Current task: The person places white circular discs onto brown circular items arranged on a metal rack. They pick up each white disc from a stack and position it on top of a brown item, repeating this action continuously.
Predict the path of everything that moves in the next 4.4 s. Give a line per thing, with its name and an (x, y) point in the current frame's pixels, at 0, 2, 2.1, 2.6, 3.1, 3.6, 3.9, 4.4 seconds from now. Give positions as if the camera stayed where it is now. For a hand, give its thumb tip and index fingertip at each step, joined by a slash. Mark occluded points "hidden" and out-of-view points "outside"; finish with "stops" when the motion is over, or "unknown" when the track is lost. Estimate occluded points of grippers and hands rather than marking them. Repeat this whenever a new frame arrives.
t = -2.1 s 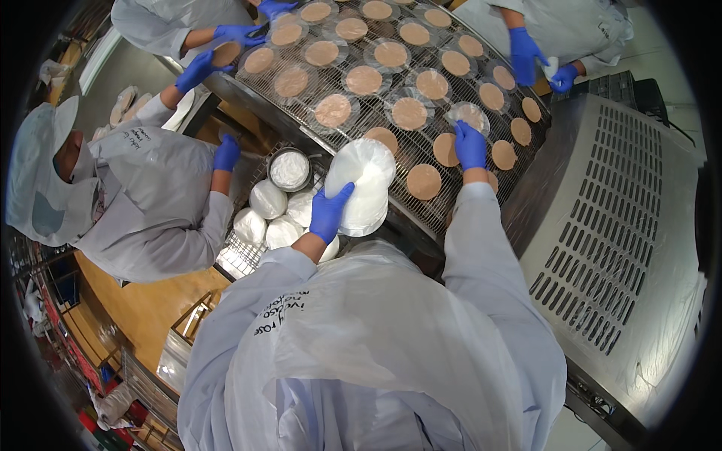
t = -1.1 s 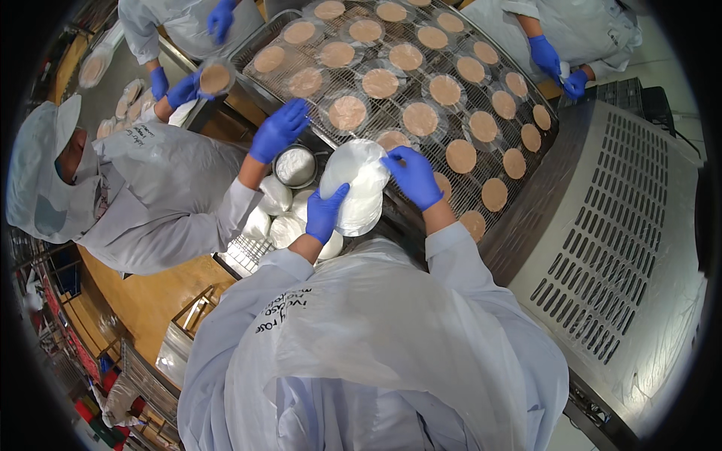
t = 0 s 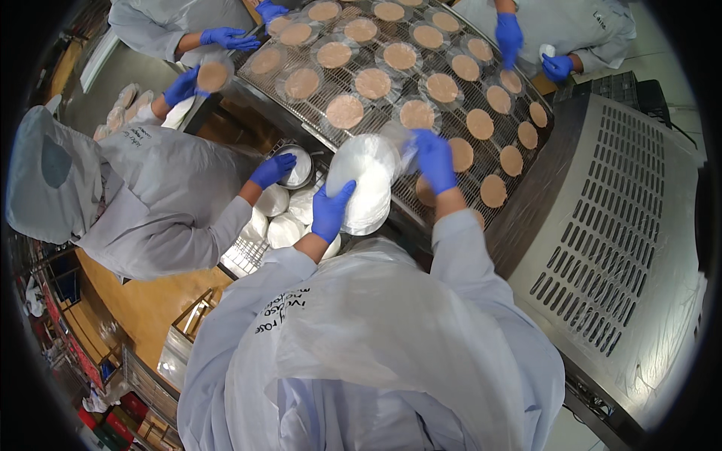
stack of white circular sheets: (362, 185) (329, 190) (327, 183) (330, 188) (355, 202) (384, 211) (359, 197) (369, 209)
translucent round sheet: (397, 144) (409, 108) stops
translucent round sheet: hidden (388, 149) (377, 138) stops
translucent round sheet: hidden hidden (404, 169) (439, 140) (310, 43) stops
translucent round sheet: hidden hidden hidden hidden hidden (422, 164) (477, 116) (380, 41)
left hand: (353, 184)/(348, 177) (323, 184)/(321, 183) (320, 180)/(318, 179) (322, 182)/(319, 182) (350, 202)/(344, 199) (381, 203)/(372, 197) (350, 188)/(345, 186) (361, 195)/(356, 191)
right hand: (417, 139)/(414, 135) (393, 177)/(386, 162) (404, 187)/(398, 170) (413, 140)/(410, 122) (470, 127)/(470, 113) (445, 160)/(440, 153) (473, 119)/(472, 107) (408, 161)/(407, 153)

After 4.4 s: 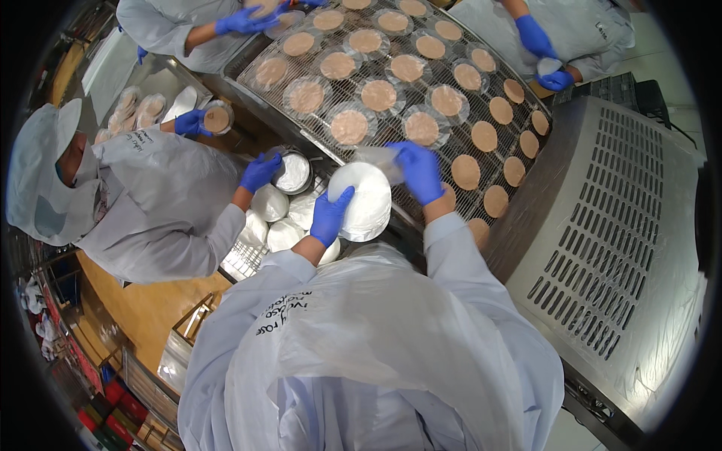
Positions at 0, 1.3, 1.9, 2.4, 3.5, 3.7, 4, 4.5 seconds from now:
stack of white circular sheets: (360, 201) (318, 165) (357, 189) (357, 201) (330, 195) (328, 189) (331, 184) (348, 188)
translucent round sheet: (380, 163) (388, 98) (388, 98) (388, 98) (388, 98) (388, 98) (388, 98) hidden
translucent round sheet: hidden hidden hidden hidden (380, 149) (353, 120) stops
translucent round sheet: hidden hidden hidden hidden hidden (415, 166) (431, 123) (370, 87)
left hand: (351, 187)/(347, 184) (309, 153)/(310, 155) (349, 179)/(345, 175) (351, 193)/(347, 188) (323, 185)/(320, 183) (321, 182)/(318, 179) (323, 179)/(320, 176) (340, 183)/(335, 178)
right hand: (398, 153)/(397, 146) (460, 92)/(464, 85) (379, 160)/(378, 153) (501, 128)/(500, 125) (397, 173)/(391, 163) (415, 189)/(407, 178) (431, 134)/(430, 125) (390, 143)/(391, 131)

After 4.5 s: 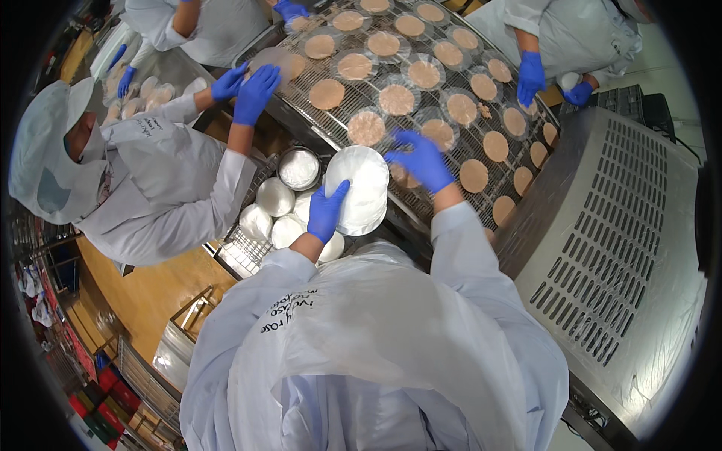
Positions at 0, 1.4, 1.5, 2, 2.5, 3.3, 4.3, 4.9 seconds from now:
translucent round sheet: hidden hidden hidden (379, 139) (426, 127) (336, 40) stops
translucent round sheet: hidden hidden hidden hidden hidden (461, 118) (397, 42) (397, 42)
translucent round sheet: hidden hidden hidden hidden hidden hidden (440, 141) (421, 102)
right hand: (399, 149)/(400, 137) (383, 161)/(385, 153) (380, 164)/(384, 156) (416, 137)/(414, 132) (427, 141)/(424, 131) (452, 133)/(448, 123) (440, 154)/(436, 148) (451, 101)/(453, 93)

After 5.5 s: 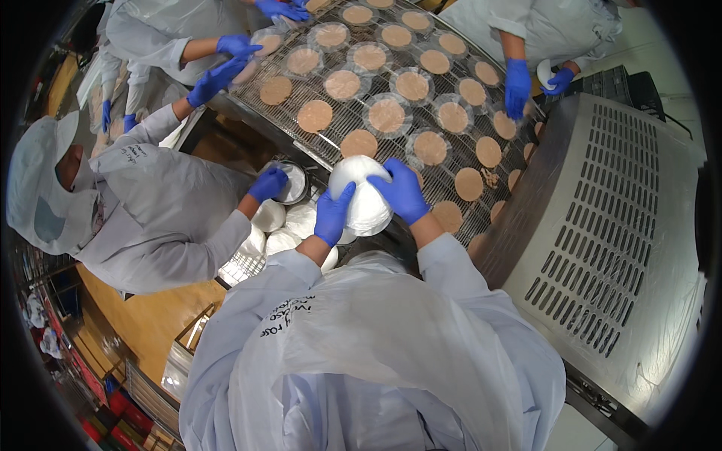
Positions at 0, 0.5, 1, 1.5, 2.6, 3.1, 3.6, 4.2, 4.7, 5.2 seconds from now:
stack of white circular sheets: (361, 195) (354, 206) (359, 204) (361, 207) (332, 207) (342, 209) (350, 201) (346, 208) (354, 208) (352, 207)
translucent round sheet: hidden hidden hidden (487, 151) (425, 116) stops
translucent round sheet: hidden hidden hidden hidden (381, 188) (322, 151) stops
translucent round sheet: hidden hidden hidden hidden hidden (453, 135) (428, 115) stops
translucent round sheet: hidden hidden hidden hidden hidden hidden hidden (464, 135) (383, 68) (383, 68)
left hand: (354, 187)/(351, 184) (341, 199)/(340, 195) (349, 199)/(347, 194) (350, 203)/(348, 198) (320, 202)/(318, 199) (331, 204)/(329, 199) (339, 199)/(337, 194) (337, 206)/(335, 200) stops
right hand: (382, 179)/(383, 168) (485, 140)/(484, 133) (382, 184)/(385, 175) (486, 150)/(486, 147) (384, 190)/(382, 181) (467, 128)/(463, 121) (379, 176)/(377, 170) (456, 144)/(456, 133) (402, 159)/(399, 152) (448, 166)/(447, 155)

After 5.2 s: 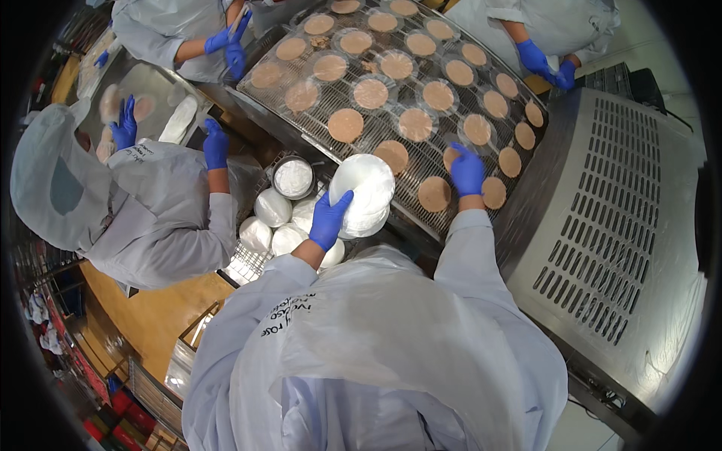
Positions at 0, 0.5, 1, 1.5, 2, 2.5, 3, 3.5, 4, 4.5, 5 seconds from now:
stack of white circular sheets: (362, 195) (333, 206) (308, 203) (318, 214) (360, 240) (413, 259) (440, 259) (394, 354) (380, 344) (365, 344) (385, 339)
translucent round sheet: hidden (400, 160) (382, 150) (382, 150) (382, 150) (382, 150) (382, 150) (382, 150) (382, 150) hidden hidden
left hand: (351, 194)/(348, 186) (321, 206)/(322, 199) (295, 202)/(297, 198) (305, 217)/(305, 210) (350, 249)/(343, 239) (400, 270)/(398, 255) (439, 273)/(427, 253) (390, 374)/(376, 342) (373, 366)/(360, 340) (355, 360)/(348, 337) (373, 351)/(366, 327)
right hand: (456, 156)/(455, 145) (410, 156)/(409, 145) (403, 206)/(399, 192) (364, 157)/(362, 142) (467, 147)/(469, 131) (427, 254)/(423, 233) (459, 252)/(455, 233) (546, 194)/(540, 178) (412, 317)/(406, 293) (530, 197)/(531, 182) (417, 287)/(415, 273)

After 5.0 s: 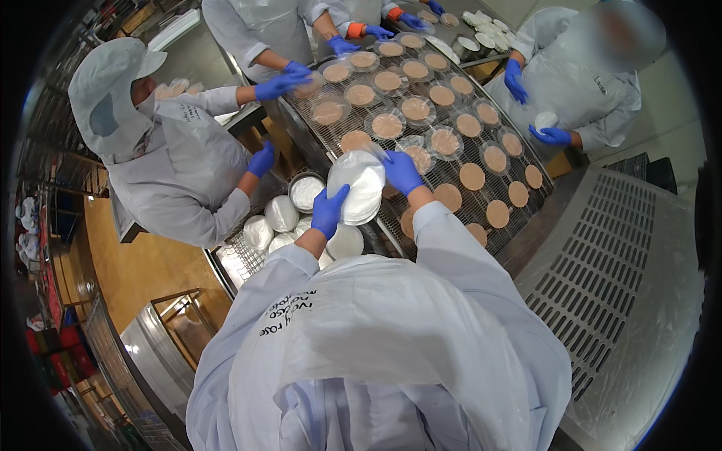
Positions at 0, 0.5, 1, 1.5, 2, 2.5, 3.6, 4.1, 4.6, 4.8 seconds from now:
stack of white circular sheets: (355, 191) (360, 189) (350, 198) (349, 197) (357, 202) (361, 191) (346, 187) (326, 202) (322, 204) (334, 205)
translucent round sheet: (363, 167) (465, 153) (423, 129) (423, 129) (423, 129) (423, 129) (423, 129) hidden hidden hidden
translucent round sheet: hidden hidden (357, 181) (348, 166) (448, 152) (340, 102) stops
translucent round sheet: hidden hidden hidden hidden hidden hidden (408, 153) (401, 171) (392, 163) (389, 160)
translucent round sheet: hidden hidden hidden hidden hidden hidden hidden hidden (367, 167) (427, 172)
left hand: (347, 187)/(346, 185) (352, 190)/(351, 189) (341, 199)/(337, 197) (340, 196)/(337, 193) (351, 198)/(346, 197) (357, 188)/(353, 188) (339, 187)/(338, 186) (319, 203)/(318, 203) (315, 199)/(314, 197) (328, 199)/(328, 198)
right hand: (380, 161)/(381, 160) (457, 161)/(457, 156) (377, 168)/(381, 165) (372, 167)/(372, 165) (435, 162)/(432, 155) (448, 154)/(444, 147) (421, 153)/(419, 149) (386, 184)/(386, 176) (369, 160)/(375, 164) (434, 167)/(436, 164)

